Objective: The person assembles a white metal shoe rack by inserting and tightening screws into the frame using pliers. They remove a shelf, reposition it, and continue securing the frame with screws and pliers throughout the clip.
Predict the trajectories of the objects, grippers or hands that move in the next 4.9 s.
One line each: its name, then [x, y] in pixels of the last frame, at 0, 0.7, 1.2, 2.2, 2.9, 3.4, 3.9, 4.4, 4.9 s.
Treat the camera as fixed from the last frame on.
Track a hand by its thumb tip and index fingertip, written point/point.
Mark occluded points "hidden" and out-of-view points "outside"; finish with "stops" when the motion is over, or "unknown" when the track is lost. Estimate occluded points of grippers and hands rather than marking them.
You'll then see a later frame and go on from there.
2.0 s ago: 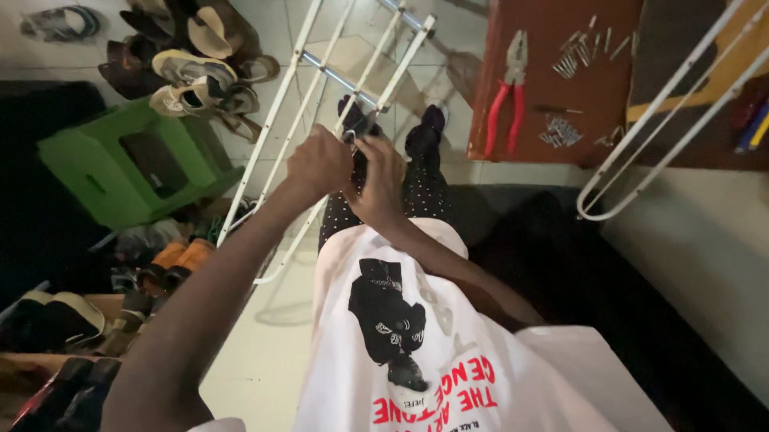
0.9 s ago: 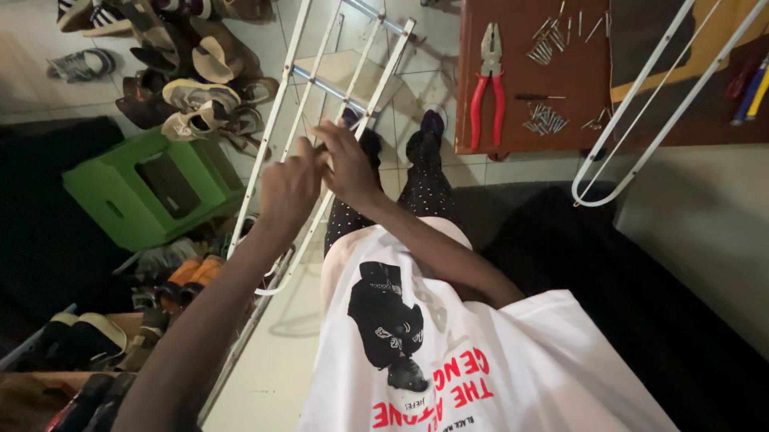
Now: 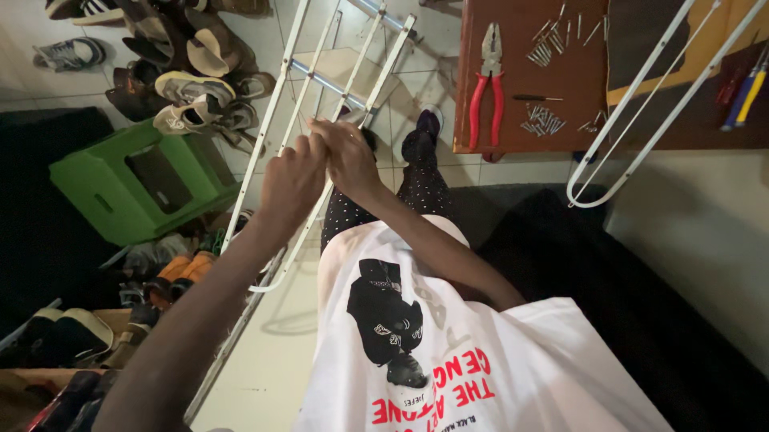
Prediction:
kitchen knife: [341, 122] [338, 120] [335, 126] [329, 137] [331, 133] [351, 123] [348, 127] stops
left hand: [319, 157]/[311, 144] [320, 148]/[306, 151] [322, 166]/[308, 174] [318, 164]/[308, 157] [327, 148]/[315, 147] [329, 160]/[321, 148] [344, 163]/[336, 156] [333, 153]/[312, 151] [333, 161]/[317, 150]

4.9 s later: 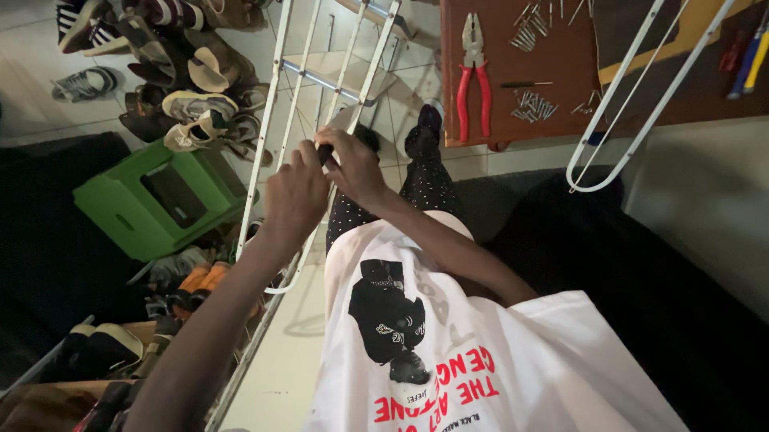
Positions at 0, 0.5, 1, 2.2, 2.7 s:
kitchen knife: [335, 134] [335, 135] [331, 144] [407, 183] [416, 189]
left hand: [326, 167]/[309, 157] [323, 170]/[316, 164] [317, 171]/[303, 176] [364, 130]/[358, 124] [364, 132]/[355, 130]
right hand: [320, 158]/[319, 137] [356, 135]/[339, 152] [363, 130]/[346, 151] [401, 218]/[419, 197] [408, 218]/[426, 203]

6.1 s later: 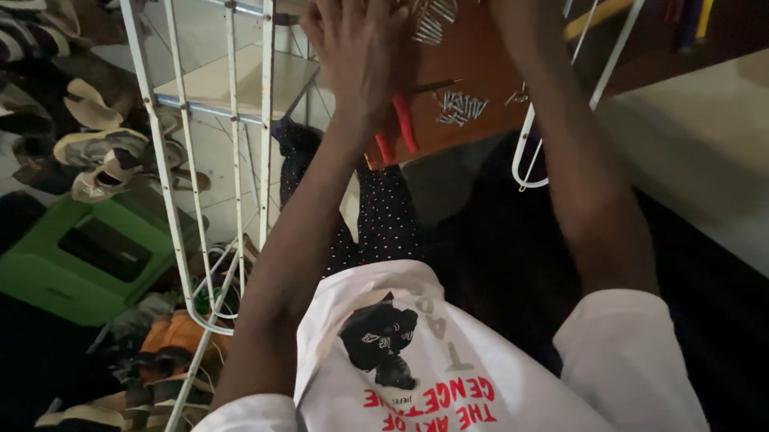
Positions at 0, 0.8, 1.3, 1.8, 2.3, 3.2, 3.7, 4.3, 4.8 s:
white metal rack frame with blue crossbars: [214, 126] [214, 126] [175, 153] [189, 153] [191, 154] [191, 149] stops
small dark screwdriver: [433, 85] [408, 102] [267, 141] [168, 169] [168, 164] hidden hidden hidden hidden
left hand: [400, 4]/outside [386, 121]/[381, 91] [188, 200]/[183, 202] [188, 183]/[188, 188] [188, 185]/[186, 188] [195, 160]/[189, 163] [196, 178]/[189, 176] [194, 176]/[186, 164] [192, 176]/[181, 172]
right hand: [496, 9]/outside [346, 214]/[360, 187] [227, 180]/[225, 173] [199, 156]/[193, 161] [205, 157]/[198, 160] [198, 150]/[190, 158] [199, 152]/[182, 154] [202, 153]/[199, 169] [204, 158]/[193, 167]

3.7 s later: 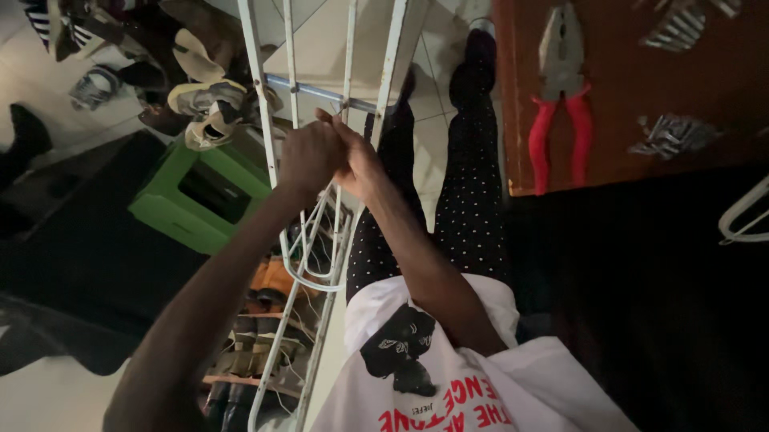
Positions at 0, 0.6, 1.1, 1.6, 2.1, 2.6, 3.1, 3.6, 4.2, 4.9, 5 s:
right hand: [340, 119]/[321, 120] [337, 115]/[334, 134] [337, 119]/[326, 129] [333, 118]/[327, 132] [335, 116]/[328, 129] [339, 115]/[328, 128] [337, 118]/[328, 133] [339, 116]/[327, 128] [337, 112]/[333, 130] [342, 110]/[340, 128] [341, 110]/[340, 130]

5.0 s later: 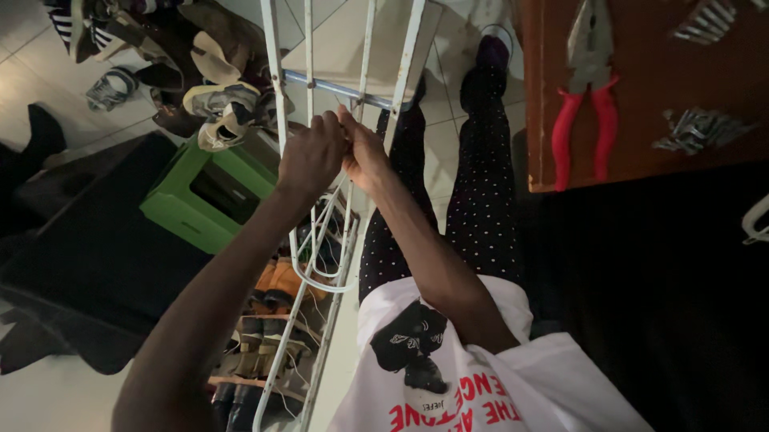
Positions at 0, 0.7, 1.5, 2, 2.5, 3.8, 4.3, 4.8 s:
white metal rack frame with blue crossbars: [336, 96] [328, 92] [336, 88] [336, 88] [336, 88] [346, 100] [351, 101] [353, 101]
small dark screwdriver: hidden [347, 138] hidden hidden hidden [289, 106] [291, 107] hidden
small metal screw: hidden [345, 104] [389, 152] [657, 195] outside hidden hidden hidden
left hand: [340, 140]/[329, 130] [341, 116]/[340, 100] [380, 155]/[381, 148] [657, 207]/[666, 182] [605, 166]/[607, 158] [294, 116]/[282, 121] [297, 114]/[283, 120] [289, 118]/[280, 109]
right hand: [346, 108]/[345, 128] [345, 113]/[346, 134] [428, 178]/[415, 179] [648, 204]/[650, 200] [766, 131]/[759, 128] [297, 91]/[279, 99] [304, 94]/[288, 99] [309, 92]/[290, 92]

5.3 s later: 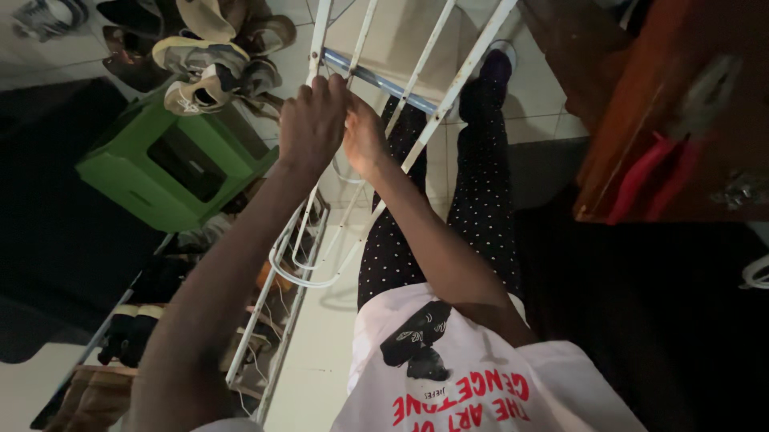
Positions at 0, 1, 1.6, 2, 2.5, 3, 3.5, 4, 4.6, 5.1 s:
white metal rack frame with blue crossbars: [373, 96] [372, 93] [373, 94] [376, 93] [379, 92] [378, 95] [378, 94] [379, 93] [374, 91] [404, 88]
small dark screwdriver: hidden [346, 85] hidden hidden hidden hidden hidden [345, 108] [349, 121] hidden
small metal screw: [350, 69] [350, 69] [350, 69] [350, 69] [350, 69] [350, 69] [350, 69] [350, 69] [343, 69] [421, 153]
left hand: [335, 103]/[328, 95] [339, 114]/[330, 112] [339, 105]/[333, 95] [343, 119]/[334, 111] [334, 122]/[329, 103] [343, 111]/[331, 96] [341, 105]/[328, 98] [321, 67]/[314, 65] [341, 83]/[339, 73] [429, 148]/[426, 138]
right hand: [350, 94]/[333, 88] [346, 83]/[326, 88] [348, 84]/[333, 92] [350, 81]/[331, 94] [352, 81]/[336, 95] [350, 74]/[345, 100] [345, 75]/[345, 98] [343, 76]/[353, 104] [339, 96]/[346, 116] [458, 162]/[439, 166]

